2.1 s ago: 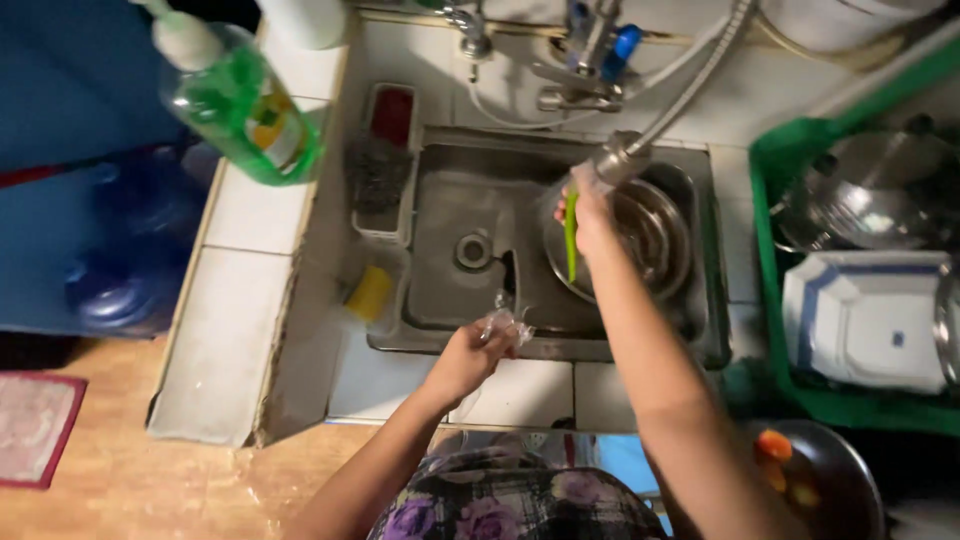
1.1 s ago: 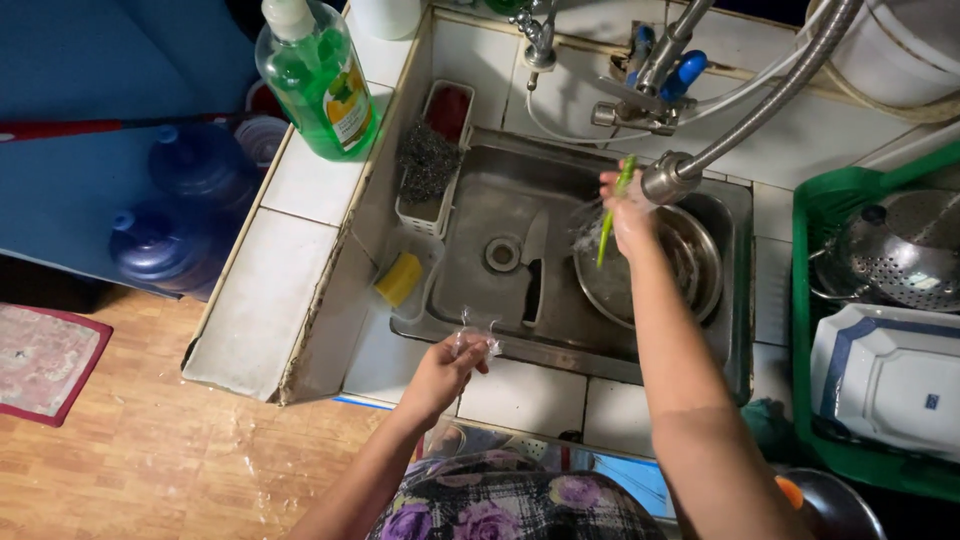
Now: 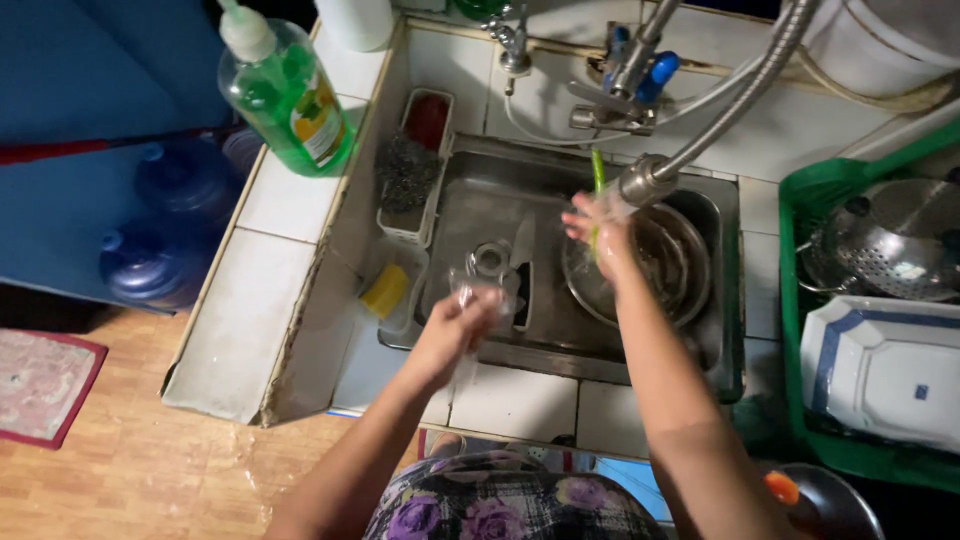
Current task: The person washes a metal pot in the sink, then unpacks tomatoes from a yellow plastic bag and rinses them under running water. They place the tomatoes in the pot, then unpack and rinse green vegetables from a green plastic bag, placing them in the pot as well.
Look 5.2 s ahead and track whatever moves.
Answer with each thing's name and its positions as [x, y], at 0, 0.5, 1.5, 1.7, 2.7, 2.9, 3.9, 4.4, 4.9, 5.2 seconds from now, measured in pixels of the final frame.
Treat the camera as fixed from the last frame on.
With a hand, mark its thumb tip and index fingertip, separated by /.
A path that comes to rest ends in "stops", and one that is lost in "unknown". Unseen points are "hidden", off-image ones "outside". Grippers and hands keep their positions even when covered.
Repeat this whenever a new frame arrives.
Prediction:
long green chili: [597, 195] [590, 200] [715, 275] [746, 294] [736, 479] [728, 484] stops
empty clear plastic wrapper: [480, 294] [528, 114] [596, 136] [594, 223] [678, 417] [689, 429] outside outside outside outside
left hand: [495, 295]/[500, 299] [531, 99]/[553, 118] [614, 136]/[622, 142] [616, 236]/[617, 233] [688, 436]/[683, 430] [703, 448]/[692, 440] outside outside outside outside
right hand: [580, 211]/[580, 189] [595, 196]/[591, 201] unknown

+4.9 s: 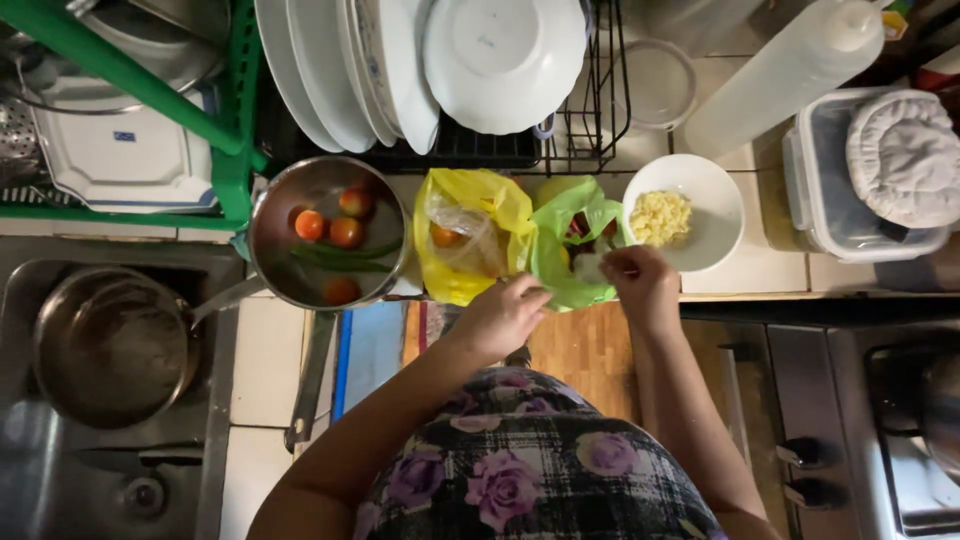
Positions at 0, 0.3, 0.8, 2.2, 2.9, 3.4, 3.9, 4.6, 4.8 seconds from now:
green plastic bag: [576, 243] [576, 242] [576, 242] [588, 243] [572, 221] [581, 231] [601, 221] stops
clear bag of tomatoes: [463, 239] [464, 240] [468, 249] [682, 287] [565, 211] [582, 213] [603, 214] stops
left hand: [539, 314]/[545, 299] [488, 292]/[479, 242] [471, 300]/[458, 298] [593, 256]/[592, 221] [616, 126]/[620, 99] [475, 240]/[473, 236] [476, 255]/[458, 221] [488, 205]/[479, 221] [468, 235]/[465, 234]
right hand: [604, 269]/[609, 256] [604, 264]/[607, 253] [490, 263]/[488, 259] [717, 257]/[697, 260] [593, 219]/[608, 191] [591, 213]/[603, 204] [506, 231]/[514, 186] [492, 244]/[486, 223] [517, 225]/[511, 202]

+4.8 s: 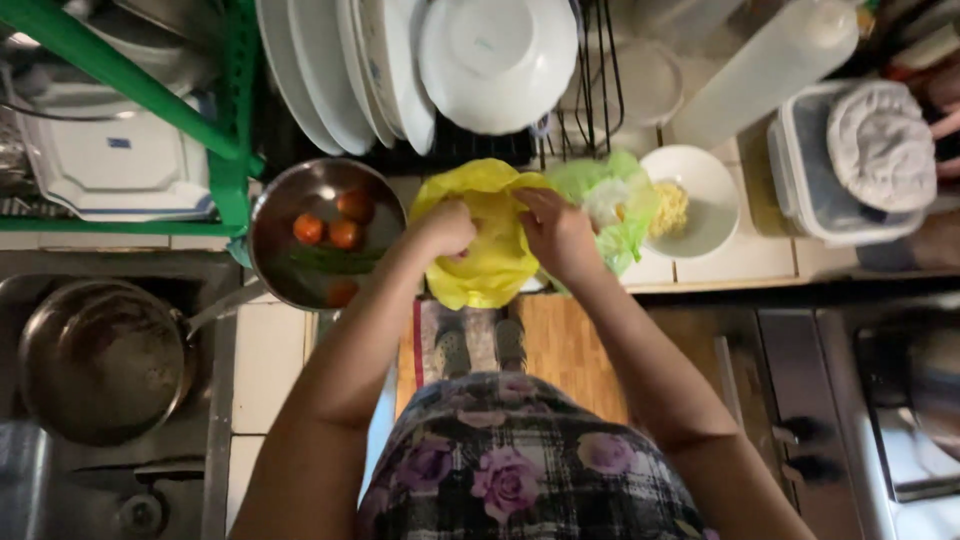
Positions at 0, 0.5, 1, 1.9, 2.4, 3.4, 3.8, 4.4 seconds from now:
green plastic bag: [612, 210] [609, 215] [594, 226] [586, 230] [574, 234] [581, 235] [584, 237] [590, 231]
clear bag of tomatoes: [607, 202] [607, 202] [609, 233] [602, 225] [581, 221] [587, 226] stops
clear bag of red chilies: hidden hidden hidden hidden hidden hidden [658, 222] [662, 270]
left hand: [469, 237]/[465, 235] [590, 269]/[582, 264] [587, 261]/[585, 225] [579, 280]/[552, 274] [551, 246]/[546, 202] [552, 241]/[552, 200] [564, 237]/[559, 208] [637, 252]/[639, 261]
right hand: [520, 223]/[513, 201] [621, 284]/[635, 251] [617, 261]/[624, 258] [594, 274]/[589, 257] [581, 233]/[589, 221] [574, 226]/[575, 224] [655, 218]/[655, 223] [680, 272]/[680, 267]

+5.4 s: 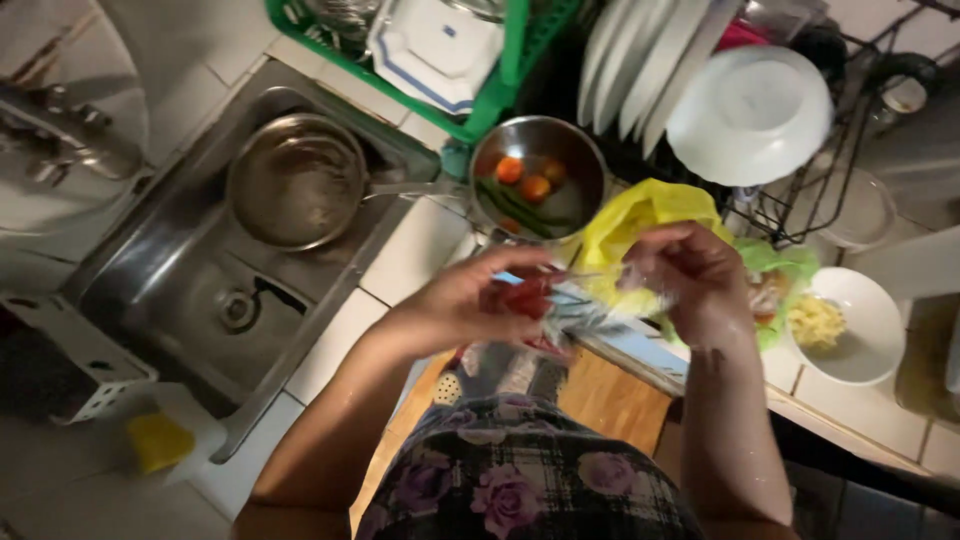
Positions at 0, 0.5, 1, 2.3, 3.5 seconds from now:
clear bag of red chilies: [558, 300] [427, 263] [356, 235] [373, 210] [210, 242]
left hand: [540, 334]/[557, 264] [408, 267]/[401, 215] [307, 191]/[314, 169] [388, 264]/[257, 144] [199, 235]/[233, 197]
right hand: [637, 266]/[642, 253] [469, 228]/[446, 240] [388, 210]/[373, 212] [372, 207]/[359, 209] [366, 260]/[357, 247]

